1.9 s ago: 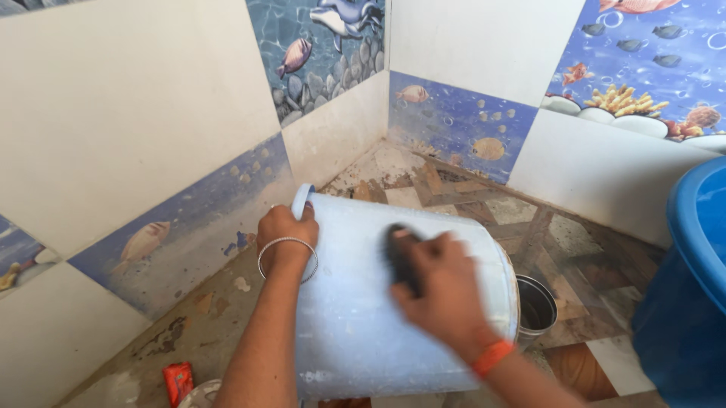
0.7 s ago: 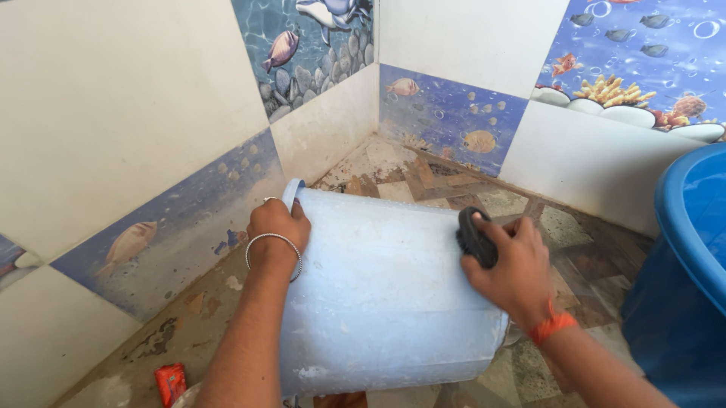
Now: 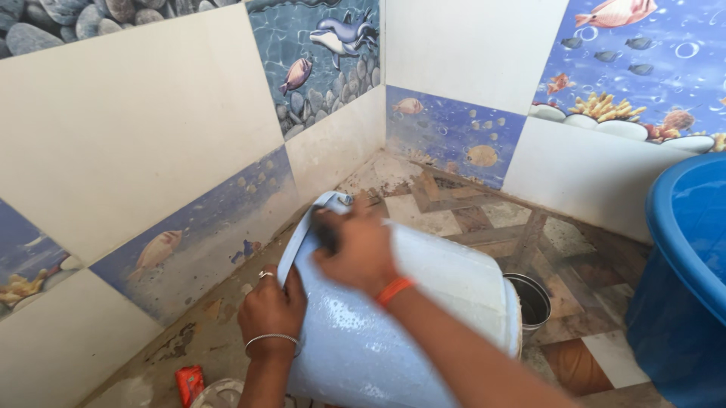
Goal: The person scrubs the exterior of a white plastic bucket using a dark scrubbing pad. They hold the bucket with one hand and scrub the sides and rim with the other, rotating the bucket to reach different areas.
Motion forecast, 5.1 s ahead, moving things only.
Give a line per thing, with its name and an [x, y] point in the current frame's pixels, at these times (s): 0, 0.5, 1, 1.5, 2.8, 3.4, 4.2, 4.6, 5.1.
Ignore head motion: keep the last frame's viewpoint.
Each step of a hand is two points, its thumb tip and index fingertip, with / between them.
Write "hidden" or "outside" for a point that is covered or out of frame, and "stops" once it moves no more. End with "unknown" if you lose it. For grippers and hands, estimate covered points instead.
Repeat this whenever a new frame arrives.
pale blue-white plastic bucket: [399, 312] [391, 307] [397, 313] [384, 302] [383, 253] [382, 274] [383, 267] [370, 268] [365, 265]
dark scrubbing pad: [326, 230] [443, 235] [464, 259] [449, 239] [422, 202] [396, 220] [336, 235] [307, 229] [303, 255]
left hand: [291, 268]/[283, 282] [285, 272]/[276, 282] [338, 212]/[303, 228] [302, 213]/[282, 239] [311, 215]/[305, 239] [345, 249]/[289, 246] [286, 228]/[296, 256] [267, 248]/[278, 280] [256, 240]/[278, 268]
right hand: [321, 259]/[323, 216] [437, 255]/[443, 220] [460, 282]/[466, 238] [443, 263]/[449, 218] [417, 225]/[421, 185] [390, 241]/[396, 203] [330, 265]/[333, 216] [290, 247]/[306, 210] [285, 267]/[301, 232]

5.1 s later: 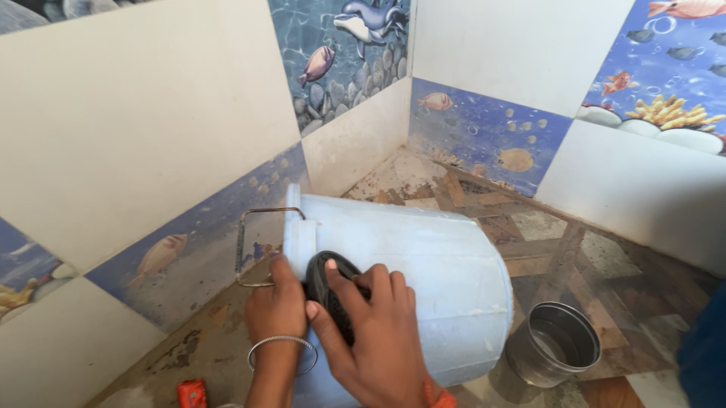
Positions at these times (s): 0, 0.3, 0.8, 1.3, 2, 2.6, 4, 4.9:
pale blue-white plastic bucket: [395, 292] [386, 286] [385, 290] [391, 297] [392, 304] [392, 302] [383, 310] [420, 316]
dark scrubbing pad: [332, 292] [319, 203] [320, 209] [354, 266] [455, 236] [364, 300] [444, 235] [334, 279]
left hand: [274, 259]/[296, 289] [293, 267]/[314, 295] [302, 268]/[315, 299] [316, 243]/[322, 295] [297, 308]/[277, 342] [302, 311]/[293, 347] [258, 272]/[229, 284] [287, 280]/[307, 312]
right hand: [311, 308]/[329, 263] [306, 207]/[323, 194] [304, 218]/[319, 200] [338, 283]/[348, 246] [437, 249]/[446, 220] [355, 332]/[356, 277] [438, 256]/[441, 221] [322, 313]/[325, 259]

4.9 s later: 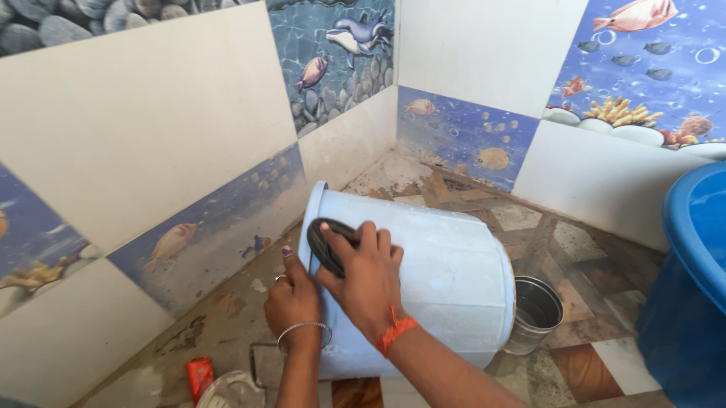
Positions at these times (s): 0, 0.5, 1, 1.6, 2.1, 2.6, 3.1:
dark scrubbing pad: [331, 246] [432, 193] [360, 240] [489, 229] [354, 220] [474, 205] [384, 239]
left hand: [291, 250]/[308, 283] [318, 258]/[314, 290] [319, 241]/[310, 276] [322, 236]/[318, 275] [319, 242]/[310, 278] stops
right hand: [321, 274]/[324, 229] [423, 204]/[428, 185] [357, 275]/[355, 229] [480, 245]/[493, 217] [346, 246]/[352, 206] [468, 216]/[475, 195] [368, 263]/[373, 220]

